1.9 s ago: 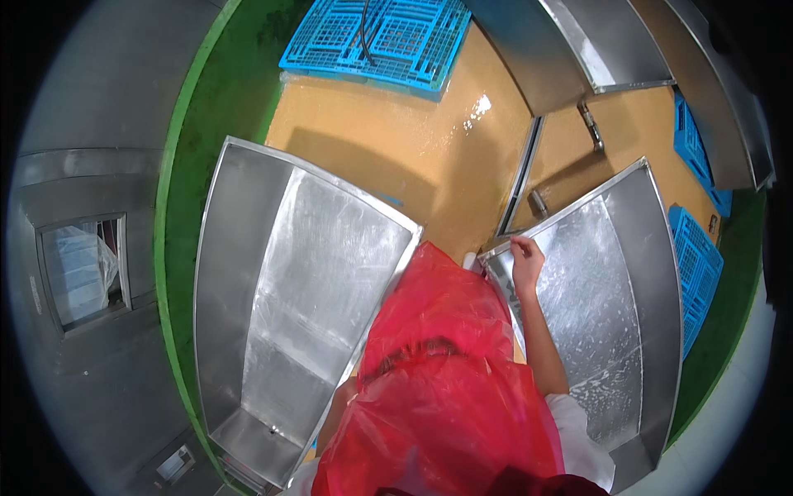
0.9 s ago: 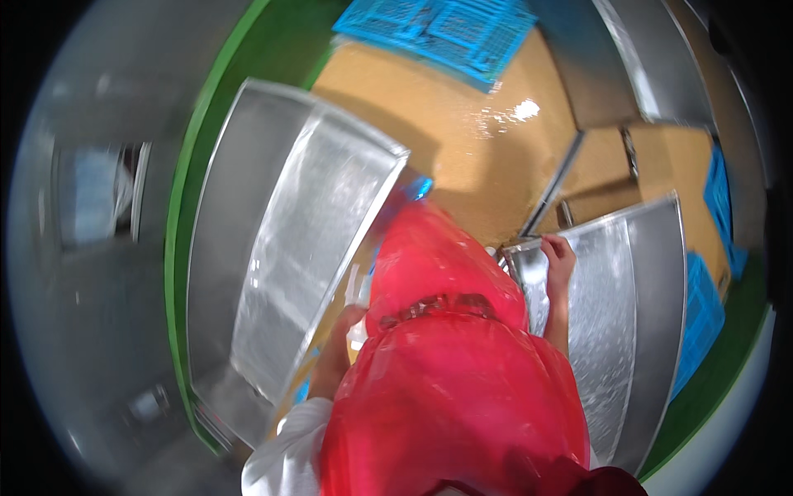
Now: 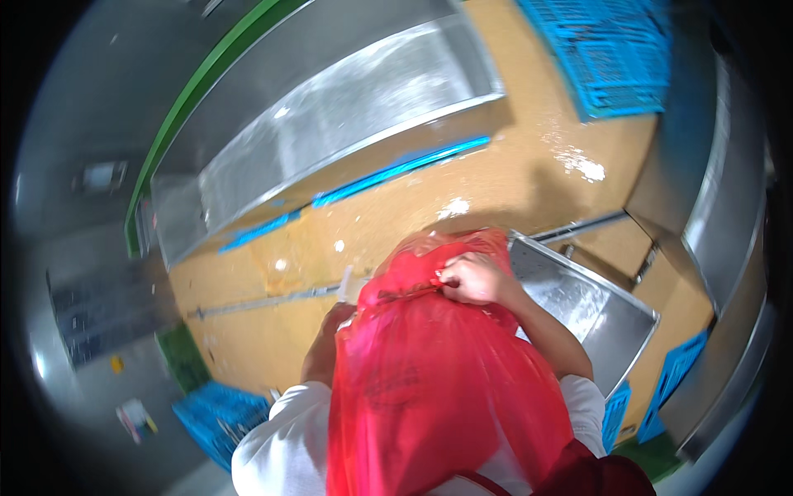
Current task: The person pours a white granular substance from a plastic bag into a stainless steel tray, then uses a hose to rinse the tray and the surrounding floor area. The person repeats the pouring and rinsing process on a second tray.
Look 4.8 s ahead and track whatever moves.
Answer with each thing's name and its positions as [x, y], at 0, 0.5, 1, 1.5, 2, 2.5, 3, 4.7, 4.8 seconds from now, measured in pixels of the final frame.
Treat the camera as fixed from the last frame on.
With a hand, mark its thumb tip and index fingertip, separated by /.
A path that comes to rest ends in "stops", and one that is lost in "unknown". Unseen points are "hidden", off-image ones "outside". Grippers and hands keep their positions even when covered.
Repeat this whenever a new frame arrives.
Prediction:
translucent plastic jug scoop: [348, 288] [413, 185] [564, 172] [598, 119] [624, 85] [688, 185] [675, 257] [542, 276] [539, 273]
left hand: [360, 309]/[355, 312] [395, 213]/[383, 196] [515, 183]/[531, 162] [555, 100]/[573, 99] [597, 90]/[607, 77] [681, 151]/[686, 152] [687, 247]/[678, 236] [540, 267]/[546, 268] [533, 264]/[539, 265]
right hand: [449, 292]/[454, 285] [509, 322]/[512, 298] [537, 285]/[547, 279] [584, 176]/[590, 182] [635, 138]/[640, 148] [636, 222]/[640, 231] [545, 185]/[542, 189] [531, 127]/[534, 121] [531, 125]/[534, 119]

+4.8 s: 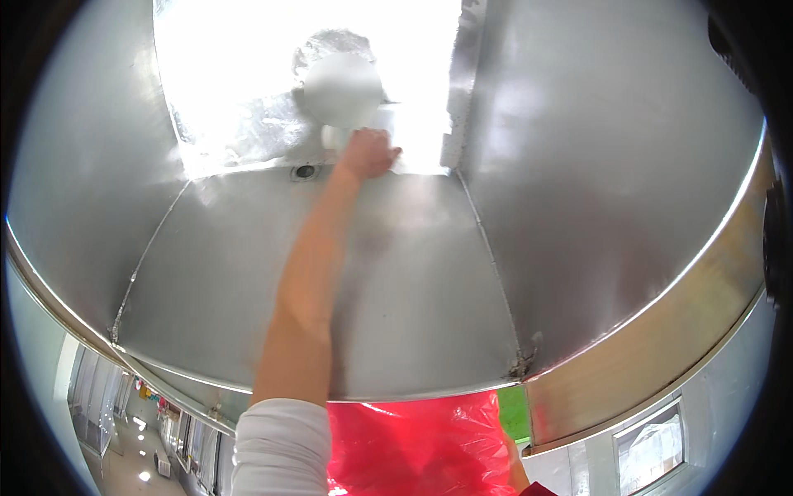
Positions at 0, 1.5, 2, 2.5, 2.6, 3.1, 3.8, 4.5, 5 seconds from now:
translucent plastic jug scoop: [363, 131] [319, 263] [359, 141] [469, 266] [531, 371] [668, 450] [249, 152] [552, 377] [655, 415]
left hand: [391, 151]/[373, 147] [252, 310]/[249, 296] [343, 152]/[346, 145] [402, 277]/[420, 263] [443, 384]/[465, 366] outside/[644, 480] [247, 179]/[250, 162] [461, 377]/[473, 362] [645, 449]/[643, 431]
right hand: [502, 433]/[495, 427] [499, 411]/[488, 406] [481, 417]/[474, 413] [484, 414]/[470, 410] [490, 414]/[477, 409] [509, 399]/[497, 395] [495, 404]/[487, 402] [497, 398]/[492, 394] [511, 397]/[504, 393]

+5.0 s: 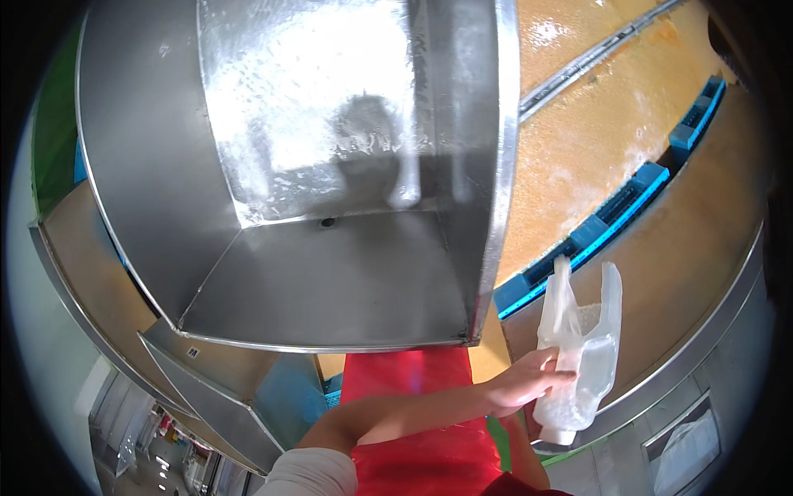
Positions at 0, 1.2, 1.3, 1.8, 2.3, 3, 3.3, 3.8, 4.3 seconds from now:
translucent plastic jug scoop: [577, 351] [404, 222] [420, 257] [537, 284] [385, 177] hidden hidden hidden hidden
black rubber hose: hidden hidden hidden hidden hidden [385, 468] [385, 468] [397, 449] outside
left hand: [573, 381]/[575, 370] [378, 231]/[380, 225] [381, 267]/[378, 263] [601, 359]/[584, 334] [335, 442]/[305, 402] [418, 449]/[423, 445] [437, 437]/[442, 434] [430, 409]/[432, 408] [410, 453]/[414, 450]
right hand: [498, 387]/[493, 385] [487, 390]/[482, 390] [486, 388]/[482, 387] [528, 369]/[522, 368] [519, 345]/[515, 337] [381, 423]/[386, 416] [382, 431]/[385, 425] [404, 385]/[396, 365] [389, 443]/[396, 436]

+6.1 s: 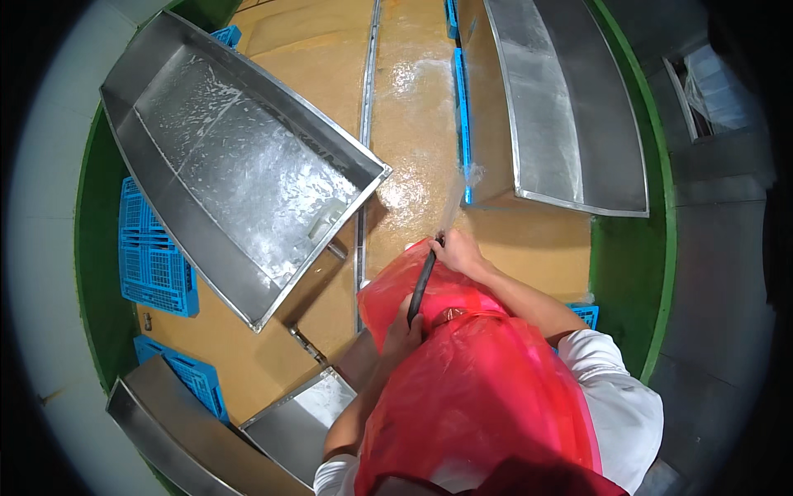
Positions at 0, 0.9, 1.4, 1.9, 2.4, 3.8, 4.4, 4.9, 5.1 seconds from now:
black rubber hose: [420, 285] [326, 316] [305, 317] [293, 316] [315, 308] [375, 327] [306, 325] [374, 337] [409, 354]
left hand: [418, 314]/[410, 292] [359, 339]/[351, 313] [351, 340]/[343, 313] [345, 340]/[334, 312] [347, 339]/[335, 310] [370, 358]/[367, 331] [354, 340]/[336, 322] [410, 320]/[397, 319] [437, 339]/[424, 340]
right hand: [432, 243]/[441, 245] [377, 253]/[391, 245] [355, 252]/[372, 241] [341, 253]/[358, 239] unknown

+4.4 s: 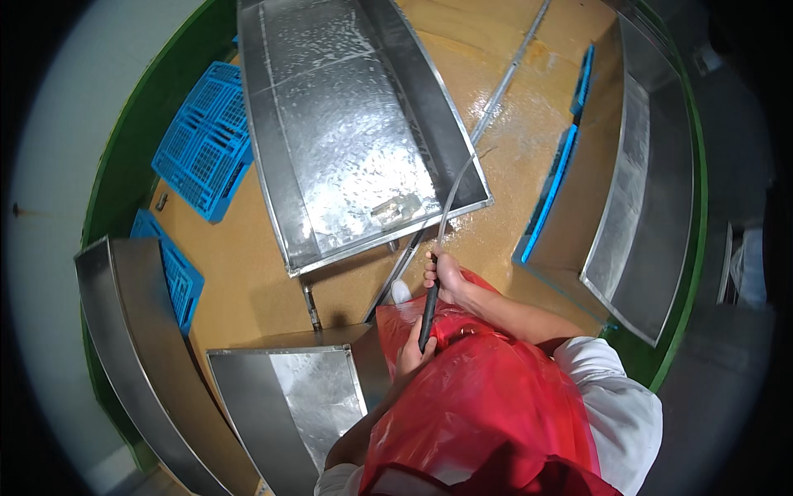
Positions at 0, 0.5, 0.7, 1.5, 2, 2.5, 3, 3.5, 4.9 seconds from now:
black rubber hose: [429, 310] [477, 339] [489, 359] [488, 439] [495, 433] [483, 431] [527, 420] [533, 435] [541, 425]
left hand: [434, 338]/[420, 313] [489, 341]/[474, 336] [497, 366]/[480, 363] [490, 456]/[488, 463] [524, 438]/[521, 439] [515, 425]/[509, 424] [523, 441]/[518, 443] [532, 444]/[527, 449] [535, 439]/[530, 444]
right hand: [436, 245]/[429, 256] [452, 262]/[455, 276] [459, 280]/[463, 293] [465, 288]/[470, 300] [496, 257]/[504, 261] [495, 257]/[495, 261] [469, 302]/[462, 292] [438, 350]/[435, 334] [466, 345]/[468, 335]

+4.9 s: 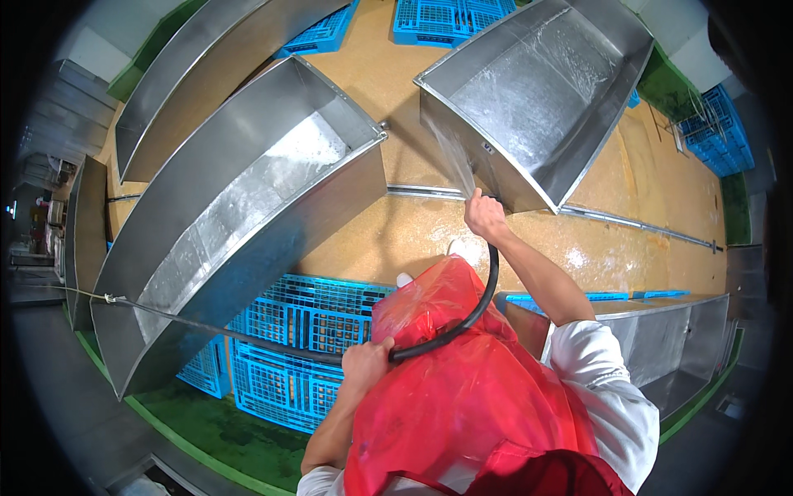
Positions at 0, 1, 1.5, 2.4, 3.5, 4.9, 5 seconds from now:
left hand: [396, 353]/[384, 352] [402, 356]/[391, 348] [395, 354]/[383, 351] [390, 353]/[377, 348] [380, 356]/[372, 354] stops
right hand: [471, 201]/[478, 202] [532, 254]/[542, 257] [501, 214]/[512, 217] [506, 194]/[510, 206] [500, 190]/[502, 201] stops

